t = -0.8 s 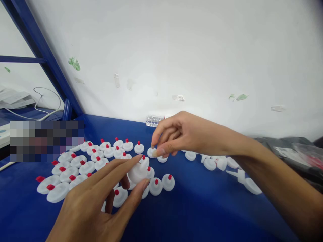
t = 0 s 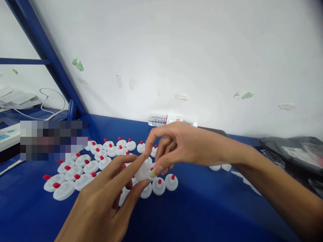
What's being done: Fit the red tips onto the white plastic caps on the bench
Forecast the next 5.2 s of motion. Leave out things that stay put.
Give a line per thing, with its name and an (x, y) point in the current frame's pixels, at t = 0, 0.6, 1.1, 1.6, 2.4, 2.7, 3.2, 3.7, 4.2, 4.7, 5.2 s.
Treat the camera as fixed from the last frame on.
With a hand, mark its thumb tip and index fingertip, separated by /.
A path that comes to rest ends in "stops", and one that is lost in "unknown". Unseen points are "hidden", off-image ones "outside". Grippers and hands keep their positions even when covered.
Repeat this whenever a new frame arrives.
white plastic cap: (143, 170) (140, 171) (182, 162) (181, 167) stops
white plastic cap: hidden hidden hidden hidden (145, 176) (142, 172) (142, 171) (142, 171) (141, 171) (141, 173) (149, 167)
small red tip: (151, 153) (146, 158) (168, 160) (183, 161) stops
small red tip: (178, 146) (178, 146) (178, 146) (178, 146) (178, 146) (178, 146) (178, 146) (177, 138) (173, 141) (167, 144) (155, 151)
left hand: (147, 181)/(149, 152) (146, 181)/(145, 158) (139, 175)/(144, 156) (138, 176)/(143, 161) (150, 185)/(147, 161) (146, 179)/(144, 155) (143, 180)/(144, 157) (146, 179)/(145, 157) (146, 179)/(145, 158) (149, 182)/(146, 161) (147, 178)/(139, 150)
right hand: (153, 174)/(148, 160) (145, 172)/(153, 163) (190, 156)/(183, 155) (172, 146)/(184, 148) (153, 165)/(148, 171) (177, 139)/(177, 136) (185, 144)/(180, 146) (184, 140)/(178, 141) (154, 171)/(150, 159) (148, 168)/(149, 160) (151, 164)/(151, 162)

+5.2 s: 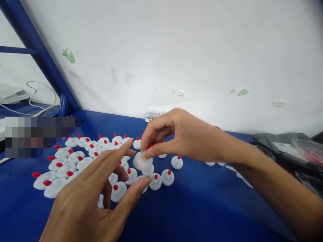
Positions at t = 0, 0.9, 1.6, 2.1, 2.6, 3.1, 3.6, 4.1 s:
white plastic cap: (143, 161) (157, 161) stops
white plastic cap: (190, 151) (190, 151) (190, 151) (181, 150) (137, 177) (136, 174) (136, 169) (131, 170)
small red tip: (150, 146) (158, 156) stops
left hand: (142, 174)/(134, 145) (131, 169)/(136, 151) (131, 170)/(139, 156) (136, 177)/(140, 155) (137, 180)/(139, 154) (139, 177)/(142, 152) (141, 176)/(139, 149) (138, 175)/(136, 152)
right hand: (146, 159)/(146, 157) (161, 160)/(158, 160) (177, 140)/(179, 139) (182, 152)/(184, 149) (166, 130)/(175, 138) (174, 139)/(174, 143) (156, 158)/(151, 158) (146, 163)/(141, 164)

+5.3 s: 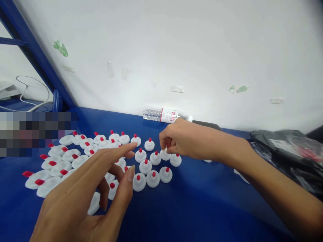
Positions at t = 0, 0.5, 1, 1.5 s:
right hand: (175, 146)/(168, 153) (176, 130)/(180, 132) (193, 137)/(193, 137) (165, 148)/(165, 149)

